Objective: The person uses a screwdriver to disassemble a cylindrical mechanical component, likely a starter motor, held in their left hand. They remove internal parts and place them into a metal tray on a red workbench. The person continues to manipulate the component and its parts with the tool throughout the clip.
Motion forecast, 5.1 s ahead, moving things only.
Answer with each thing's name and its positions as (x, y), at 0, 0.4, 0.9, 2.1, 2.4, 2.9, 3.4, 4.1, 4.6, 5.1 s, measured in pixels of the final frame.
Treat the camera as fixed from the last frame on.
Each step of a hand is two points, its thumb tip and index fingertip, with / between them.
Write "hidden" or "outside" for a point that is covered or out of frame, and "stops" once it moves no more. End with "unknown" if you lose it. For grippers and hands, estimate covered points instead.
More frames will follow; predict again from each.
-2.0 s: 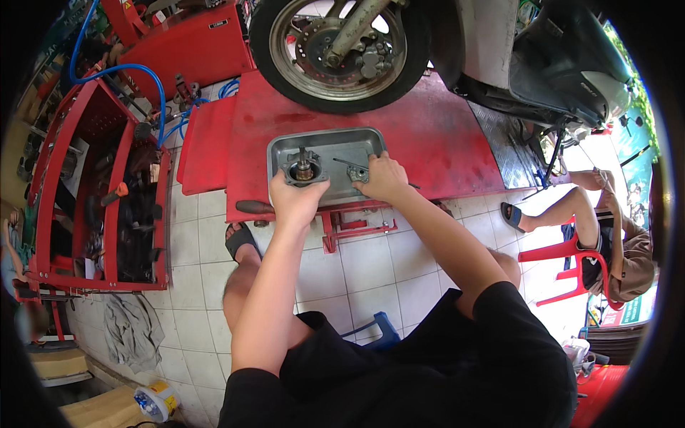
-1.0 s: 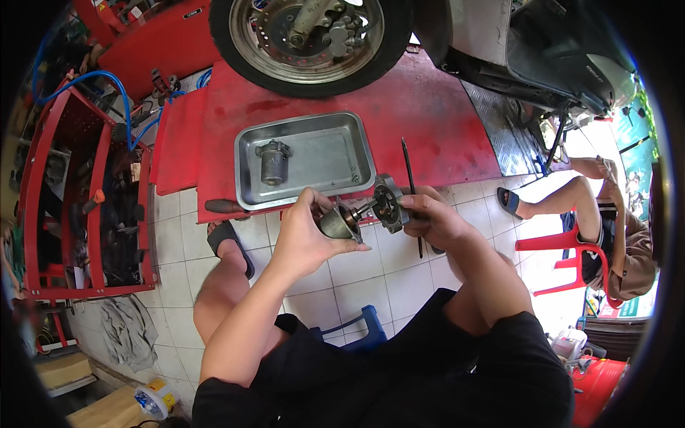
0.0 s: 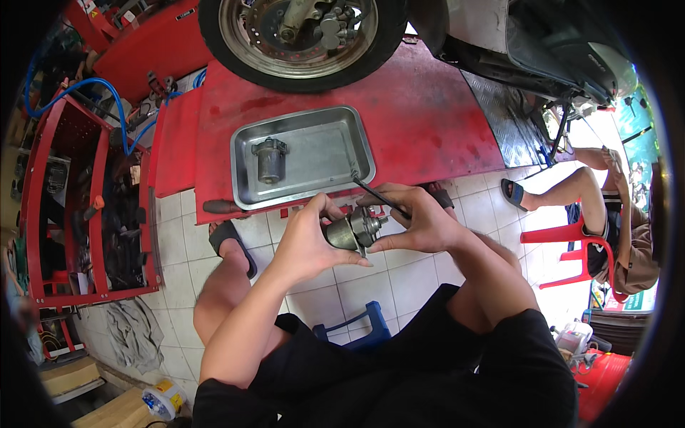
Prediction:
starter motor end cap: (366, 226) (366, 227) (366, 221) (371, 225) (371, 222) (375, 225) (372, 226) (372, 225) (373, 220) (347, 193)
thin black screwdriver: (392, 204) (391, 213) (391, 208) (388, 218) (386, 220) (381, 206) (385, 200) (385, 201) (386, 201) (379, 215)
left hand: (365, 264)/(336, 219) (369, 263)/(341, 218) (354, 246)/(340, 216) (350, 237)/(346, 217) (361, 241)/(345, 210) (377, 257)/(347, 211) (377, 258)/(347, 216) (378, 255)/(347, 216) (377, 248)/(353, 211) (320, 182)/(361, 196)
right hand: (377, 253)/(362, 203) (374, 253)/(366, 205) (367, 246)/(368, 207) (371, 203)/(375, 227) (373, 186)/(365, 228) (385, 250)/(370, 191) (372, 231)/(375, 212) (369, 227)/(380, 218) (373, 212)/(379, 213) (373, 222)/(384, 192)

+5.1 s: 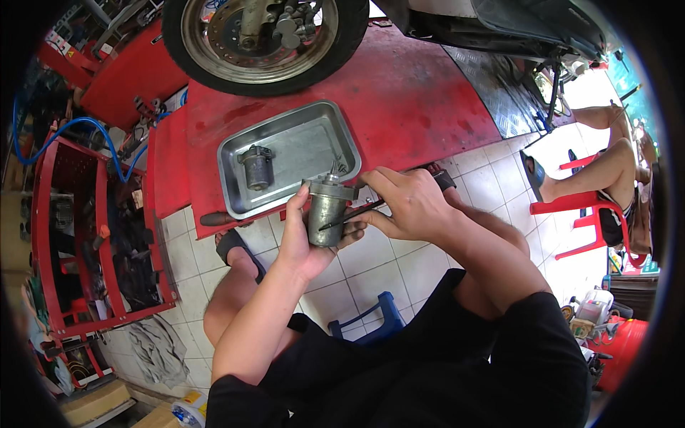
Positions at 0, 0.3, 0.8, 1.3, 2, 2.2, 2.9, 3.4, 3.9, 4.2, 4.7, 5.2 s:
cylindrical starter motor housing: (325, 220) (330, 231) (333, 236) (341, 243) (355, 240) (348, 234) (334, 249) (333, 260) (356, 229) (361, 233) (360, 226) (358, 225)
starter motor end cap: (331, 190) (339, 199) (346, 203) (354, 207) (336, 217) (341, 216) (338, 223) (337, 230) (340, 211) (339, 214) (338, 209) (336, 207)
thin black screwdriver: (366, 209) (364, 212) (364, 219) (389, 231) (360, 205) (365, 209) (355, 153) (352, 151) (368, 161) (369, 178) (372, 176) (361, 184)
small metal screw: hidden hidden hidden hidden hidden hidden hidden hidden (347, 191) (345, 208) (343, 202) (341, 200)
left hand: (302, 184)/(347, 191) (306, 188)/(353, 189) (315, 197)/(352, 194) (317, 176)/(358, 189) (313, 199)/(348, 203) (322, 202)/(351, 203) (300, 199)/(349, 205) (301, 207)/(353, 215) (322, 200)/(348, 199) (328, 202)/(347, 195) (326, 196)/(341, 185) (324, 198)/(338, 186)
right hand: (360, 216)/(368, 184) (360, 225)/(367, 188) (361, 223)/(373, 198) (365, 231)/(380, 218) (358, 215)/(364, 213) (364, 215)/(372, 205) (356, 158)/(350, 154) (349, 156)/(350, 153) (354, 187)/(351, 177) (349, 212)/(351, 200) (351, 207)/(355, 197) (348, 203)/(351, 191)

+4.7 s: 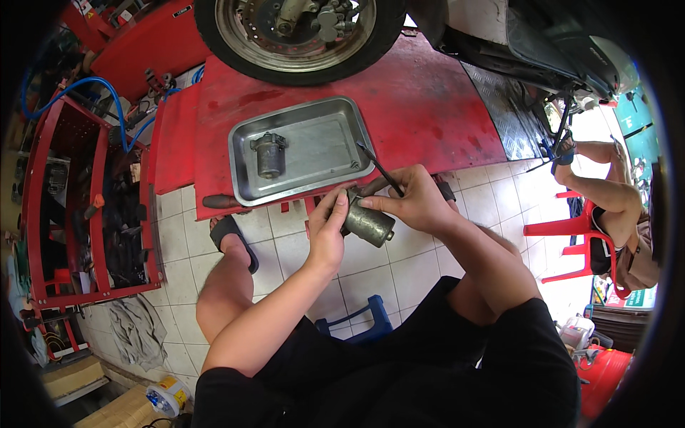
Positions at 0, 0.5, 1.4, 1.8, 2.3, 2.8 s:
cylindrical starter motor housing: (369, 225) (367, 223) (362, 222) (352, 223) (351, 223) (356, 220)
thin black screwdriver: (389, 178) (376, 184) (406, 194) (417, 178) (415, 205) (418, 217)
left hand: (340, 191)/(353, 183) (338, 193)/(351, 183) (337, 192)/(353, 197) stops
right hand: (365, 205)/(369, 196) (362, 201)/(364, 189) (390, 160)/(381, 177) (411, 181)/(407, 177) (403, 202)/(403, 200) (392, 211)/(397, 210)

